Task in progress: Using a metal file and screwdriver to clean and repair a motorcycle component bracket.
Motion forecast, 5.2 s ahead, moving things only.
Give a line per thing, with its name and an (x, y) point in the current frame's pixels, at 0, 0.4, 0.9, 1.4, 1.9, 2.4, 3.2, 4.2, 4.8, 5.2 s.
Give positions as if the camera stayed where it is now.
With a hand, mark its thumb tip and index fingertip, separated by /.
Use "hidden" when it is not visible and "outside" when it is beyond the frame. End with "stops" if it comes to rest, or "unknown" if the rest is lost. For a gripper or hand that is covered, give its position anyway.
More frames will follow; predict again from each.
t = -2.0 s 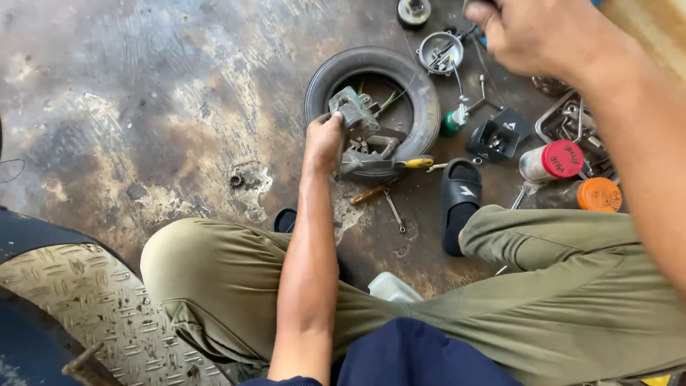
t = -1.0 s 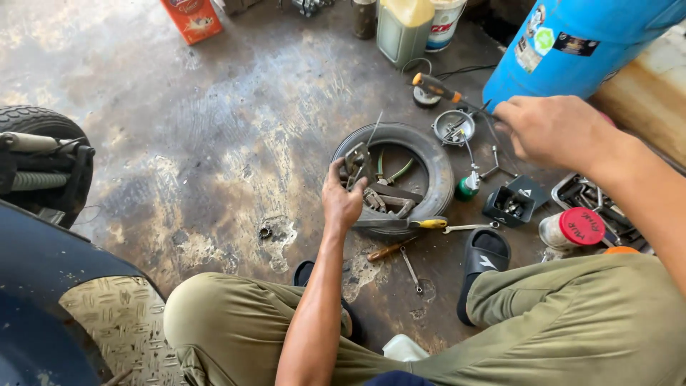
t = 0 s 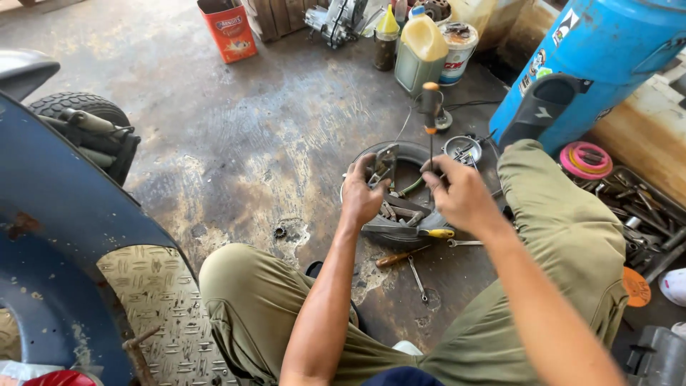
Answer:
metal bracket with lever and cable: (381, 167) (372, 176) (358, 200) (354, 206) (353, 195) (344, 186) (347, 197) stops
long screwdriver with gray and orange handle: (431, 129) (430, 167) (408, 165) (409, 183) (429, 163) (408, 160) (412, 165) (413, 170) stops
left hand: (391, 184)/(377, 157) (381, 193)/(366, 167) (366, 217)/(354, 195) (359, 220)/(353, 200) (357, 208)/(343, 193) (354, 192)/(344, 188) (352, 197)/(343, 193) (350, 196)/(340, 185) stops
right hand: (425, 177)/(422, 175) (411, 206)/(408, 203) (394, 197)/(389, 195) (391, 210)/(387, 208) (383, 177)/(393, 171) (361, 176)/(372, 169) (364, 183)/(372, 180) (364, 188)/(370, 187) stops

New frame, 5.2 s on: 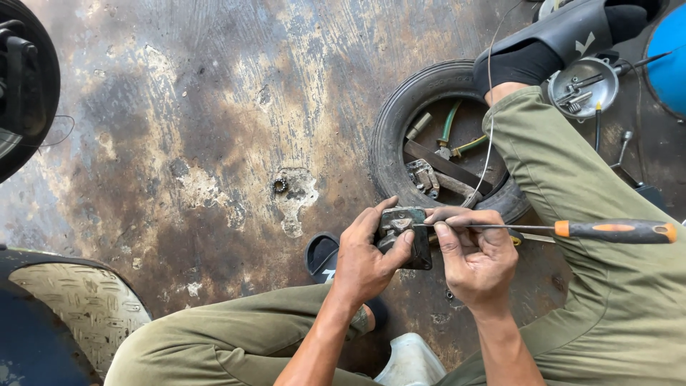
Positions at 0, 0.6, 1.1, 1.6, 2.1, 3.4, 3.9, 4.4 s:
long screwdriver with gray and orange handle: (555, 227) (562, 232) (562, 227) (562, 230) (561, 229) (564, 236) (609, 239) (586, 231)
left hand: (411, 233)/(397, 194) (414, 236)/(397, 194) (412, 235)/(396, 193) (413, 238)/(397, 194) (413, 239)/(398, 195) (412, 241)/(397, 198) (416, 243)/(399, 198) (421, 255)/(414, 204)
right hand: (438, 226)/(450, 230) (442, 220)/(453, 225) (441, 224)/(453, 228) (443, 224)/(455, 228) (441, 226)/(453, 229) (441, 236)/(462, 229) (469, 228)/(494, 219) (453, 231)/(474, 222)

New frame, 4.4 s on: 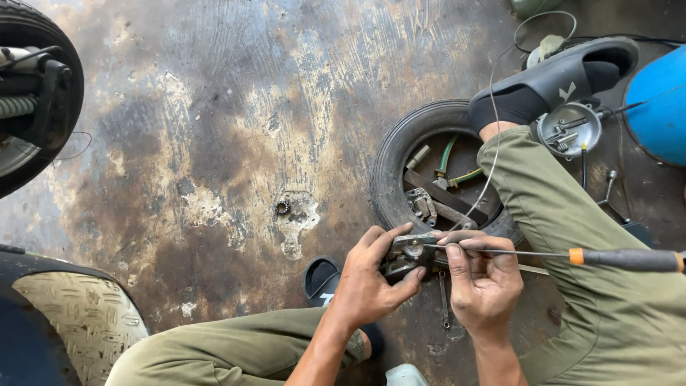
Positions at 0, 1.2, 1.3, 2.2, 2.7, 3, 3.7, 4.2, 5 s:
long screwdriver with gray and orange handle: (569, 255) (559, 247) (558, 247) (551, 256) (545, 258) (555, 258) (548, 260) (562, 264) (556, 276)
right hand: (447, 253)/(467, 245) (448, 253)/(463, 249) (446, 254)/(459, 249) (440, 255)/(452, 252) (438, 258)/(450, 251) (446, 256)/(456, 251) (440, 259)/(451, 255) (449, 257)/(464, 256) (445, 256)/(456, 252)

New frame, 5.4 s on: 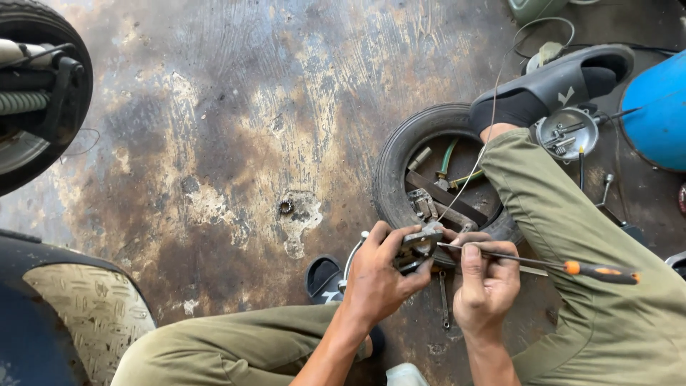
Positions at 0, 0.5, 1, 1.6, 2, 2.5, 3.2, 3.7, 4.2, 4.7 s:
long screwdriver with gray and orange handle: (565, 266) (571, 274) (566, 284) (517, 292) (514, 288) (520, 286) (522, 272) (520, 270) (517, 266) (525, 270)
left hand: (428, 266)/(416, 229) (418, 263)/(412, 229) (427, 262)/(406, 233) (426, 263)/(409, 234) (421, 264)/(412, 236) (423, 264)/(411, 240) (424, 264)/(410, 247) stops
right hand: (467, 251)/(477, 247) (461, 259)/(476, 255) (452, 256)/(469, 252) (424, 253)/(430, 249) (424, 253)/(431, 251) (425, 252)/(436, 251) (427, 246)/(438, 245) (427, 248)/(436, 245) (424, 251)/(433, 248) (428, 245)/(440, 244)

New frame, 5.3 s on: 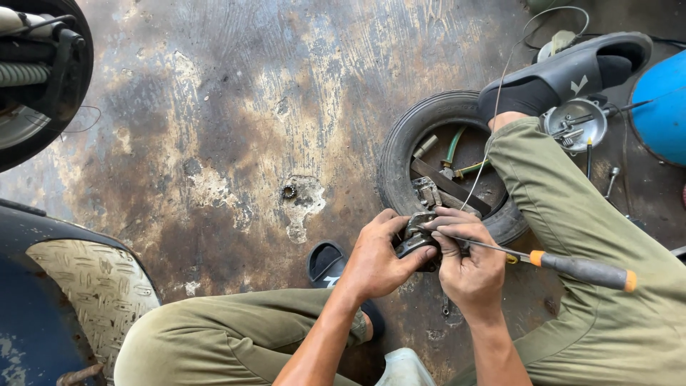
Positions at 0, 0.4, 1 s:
long screwdriver with gray and orange handle: (532, 256) (523, 261) (593, 261)
right hand: (435, 235)/(444, 233) (433, 237)/(439, 235) (474, 228)/(489, 226)

